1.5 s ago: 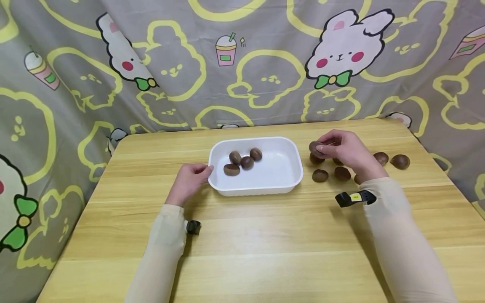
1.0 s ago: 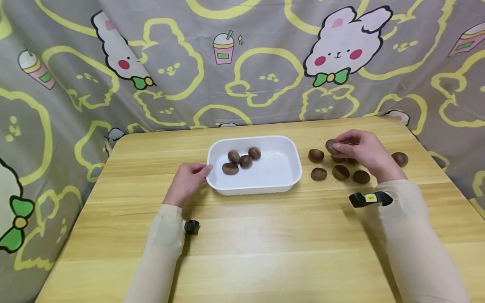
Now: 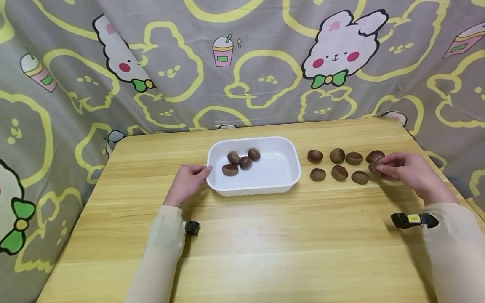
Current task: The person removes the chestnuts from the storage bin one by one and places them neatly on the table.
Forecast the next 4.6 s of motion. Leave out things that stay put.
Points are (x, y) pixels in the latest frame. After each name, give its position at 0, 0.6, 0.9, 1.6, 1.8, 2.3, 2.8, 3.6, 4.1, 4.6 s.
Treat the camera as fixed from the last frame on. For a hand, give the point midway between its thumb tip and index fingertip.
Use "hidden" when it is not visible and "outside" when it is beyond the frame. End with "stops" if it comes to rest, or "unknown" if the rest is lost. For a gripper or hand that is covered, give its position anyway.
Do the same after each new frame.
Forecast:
right hand: (379, 167) (382, 170) (384, 169) (375, 155) (355, 147) (282, 145) (257, 151) (254, 156) stops

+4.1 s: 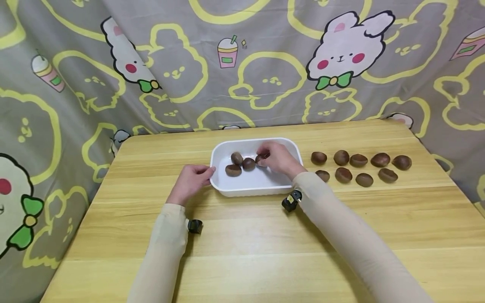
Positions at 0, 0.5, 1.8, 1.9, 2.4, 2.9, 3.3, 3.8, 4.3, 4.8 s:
brown chestnut: (260, 159) (263, 157) (304, 145) (309, 145) (331, 146) (359, 152) (376, 155) (400, 163) (406, 179) (406, 179)
right hand: (258, 159) (261, 157) (304, 142) (309, 142) (331, 143) (361, 148) (379, 150) (406, 161) (410, 176) (409, 175)

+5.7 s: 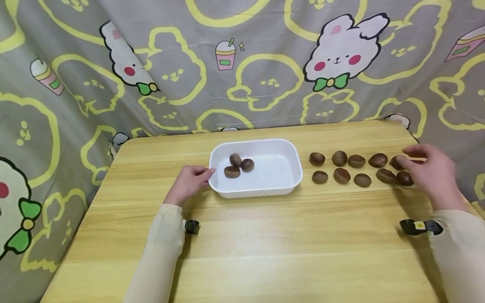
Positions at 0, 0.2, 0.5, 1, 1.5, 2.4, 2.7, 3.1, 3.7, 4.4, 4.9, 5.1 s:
brown chestnut: (247, 165) (247, 165) (247, 165) (247, 165) (247, 165) (247, 163) (246, 164) (246, 166) (249, 159) (275, 157) (298, 168) (304, 173)
right hand: (403, 153) (375, 148) (326, 143) (273, 154) (251, 159) (245, 163) (244, 165) (245, 166) (249, 159) (276, 157) (299, 167) (305, 171)

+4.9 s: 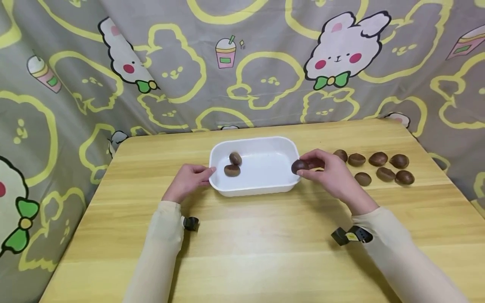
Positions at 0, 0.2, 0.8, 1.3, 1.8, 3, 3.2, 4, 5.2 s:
brown chestnut: (299, 167) (305, 172) (323, 189) (322, 195) stops
right hand: (300, 166) (306, 170) (324, 188) (323, 192) (326, 193) (287, 163) (265, 165) (233, 165) (228, 171)

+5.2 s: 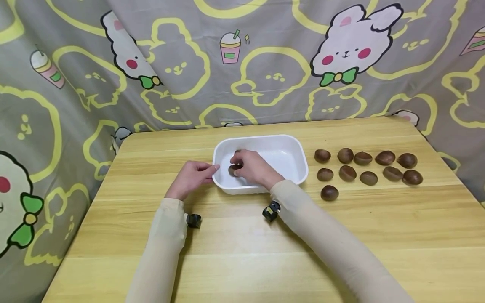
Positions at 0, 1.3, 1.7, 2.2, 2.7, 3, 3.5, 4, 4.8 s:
brown chestnut: (234, 170) (242, 164) (261, 161) (296, 161) (312, 165) (323, 170) (339, 179) (349, 190) (351, 193)
right hand: (231, 169) (241, 163) (260, 161) (295, 159) (313, 163) (325, 167) (341, 176) (350, 185) (352, 191)

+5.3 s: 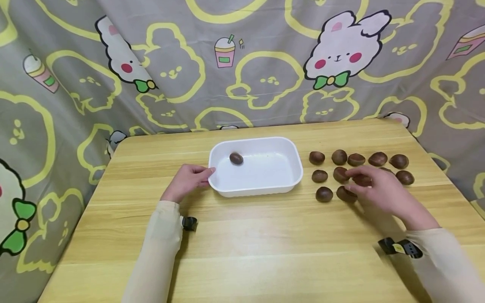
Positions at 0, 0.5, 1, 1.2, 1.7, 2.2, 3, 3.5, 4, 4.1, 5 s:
brown chestnut: (236, 158) (236, 158) (236, 158) (236, 158) (235, 159) (237, 163) (238, 167) (239, 169) (239, 162) (241, 161) (278, 160)
right hand: (346, 180) (300, 143) (246, 146) (238, 150) (233, 156) (235, 161) (236, 170) (237, 169) (238, 161) (241, 160) (279, 157)

